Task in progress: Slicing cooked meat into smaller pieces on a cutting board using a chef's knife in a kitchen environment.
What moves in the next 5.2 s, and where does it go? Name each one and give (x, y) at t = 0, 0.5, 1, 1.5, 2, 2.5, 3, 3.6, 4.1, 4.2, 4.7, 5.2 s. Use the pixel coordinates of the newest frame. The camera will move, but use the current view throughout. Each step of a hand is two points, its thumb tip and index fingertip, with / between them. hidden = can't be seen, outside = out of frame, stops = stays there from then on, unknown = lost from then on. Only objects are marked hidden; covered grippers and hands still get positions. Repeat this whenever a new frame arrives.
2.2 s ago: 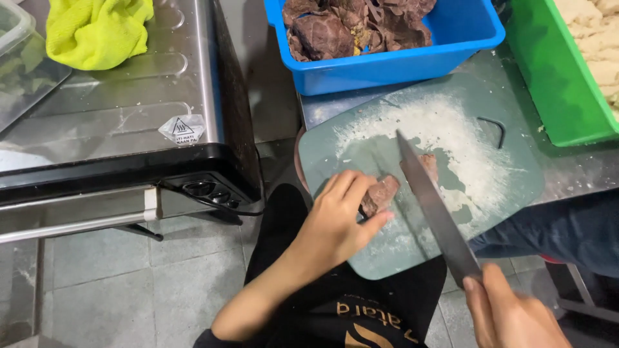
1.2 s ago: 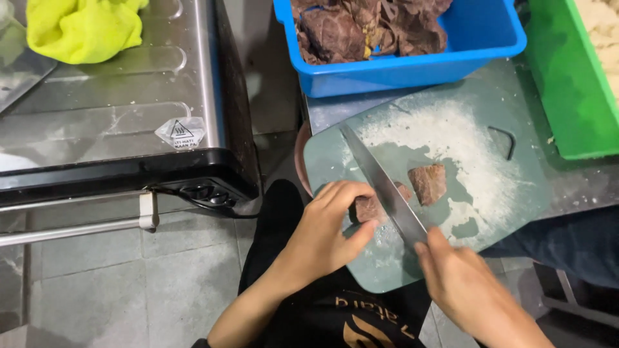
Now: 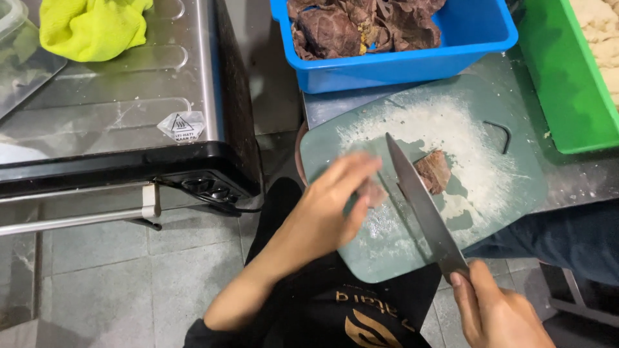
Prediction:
chef's knife: (430, 217) (436, 225) (411, 248) (398, 237) (367, 186) (410, 228) (404, 232) (368, 189) (412, 211) (413, 206) (396, 225) (368, 196)
cooked meat piece: (372, 193) (366, 189) (376, 208) (376, 201) (377, 193) (368, 202) hidden hidden (367, 212) (369, 210) hidden hidden
left hand: (368, 198)/(378, 167) (379, 193)/(379, 192) (376, 214)/(380, 210) (377, 208)/(377, 206) (378, 208)/(377, 202) (374, 211)/(377, 206) (377, 214)/(376, 211) (369, 211)/(370, 207) (368, 215)/(370, 208) (371, 215)/(373, 206) (374, 215)/(372, 211) (369, 208)/(369, 207)
right hand: (454, 285)/(469, 286) (461, 288)/(474, 297) (442, 309)/(456, 324) (423, 300)/(443, 307) (406, 257)/(403, 243) (440, 285)/(456, 297) (435, 297)/(459, 307) (396, 246)/(404, 249) (433, 273)/(448, 272) (436, 271)/(452, 271) (423, 287)/(443, 288) (405, 258)/(410, 254)

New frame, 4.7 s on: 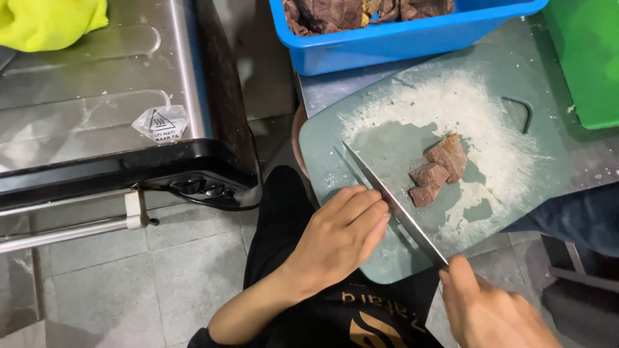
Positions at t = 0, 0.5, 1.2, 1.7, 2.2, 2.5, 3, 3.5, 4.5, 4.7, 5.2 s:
chef's knife: (406, 218) (375, 189) (444, 221) (500, 210) (501, 211) (487, 214) (421, 216) (425, 230) (409, 214) (417, 221) (391, 202)
cooked meat piece: hidden hidden (374, 215) (378, 215) (381, 215) (381, 215) (388, 218) (406, 223) (399, 213) (399, 213) (391, 214)
thin meat slices: (422, 195) (422, 195) (406, 181) (423, 176) (445, 65) hidden hidden hidden hidden hidden hidden
left hand: (386, 215)/(384, 213) (381, 210)/(382, 209) (404, 228)/(376, 208) (420, 203)/(416, 175) (436, 76)/(433, 92) (450, 70)/(458, 25) (395, 226)/(385, 231) (406, 233)/(410, 222) (399, 227)/(403, 220) (400, 227)/(402, 219) (396, 223)/(396, 219)
right hand: (439, 285)/(459, 285) (419, 255)/(424, 250) (475, 284)/(491, 284) (510, 276)/(525, 298) (511, 274)/(519, 291) (501, 281)/(510, 297) (455, 279)/(471, 287) (466, 295)/(487, 304) (443, 273)/(462, 277) (454, 289)/(479, 296) (423, 259)/(439, 264)

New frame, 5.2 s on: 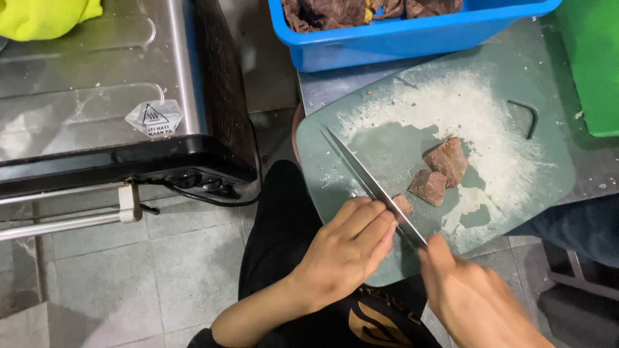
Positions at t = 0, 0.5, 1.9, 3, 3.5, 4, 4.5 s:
chef's knife: (389, 203) (413, 223) (408, 216) (369, 193) (447, 208) (429, 239) (504, 184)
cooked meat piece: (388, 217) (380, 218) (381, 227) hidden (403, 215) (401, 209) hidden
small meat bits: (402, 204) (402, 204) (403, 199) (396, 200) (396, 200) (390, 195) outside
left hand: (392, 227)/(392, 222) (391, 234)/(389, 225) (378, 238)/(384, 231) (383, 238)/(380, 231) (359, 225)/(375, 198) (405, 221)/(409, 187) outside
right hand: (419, 263)/(434, 268) (449, 288)/(470, 289) (435, 276)/(448, 259) (402, 251)/(419, 246) (472, 287)/(490, 284) (454, 288)/(451, 293) (510, 249)/(511, 274)

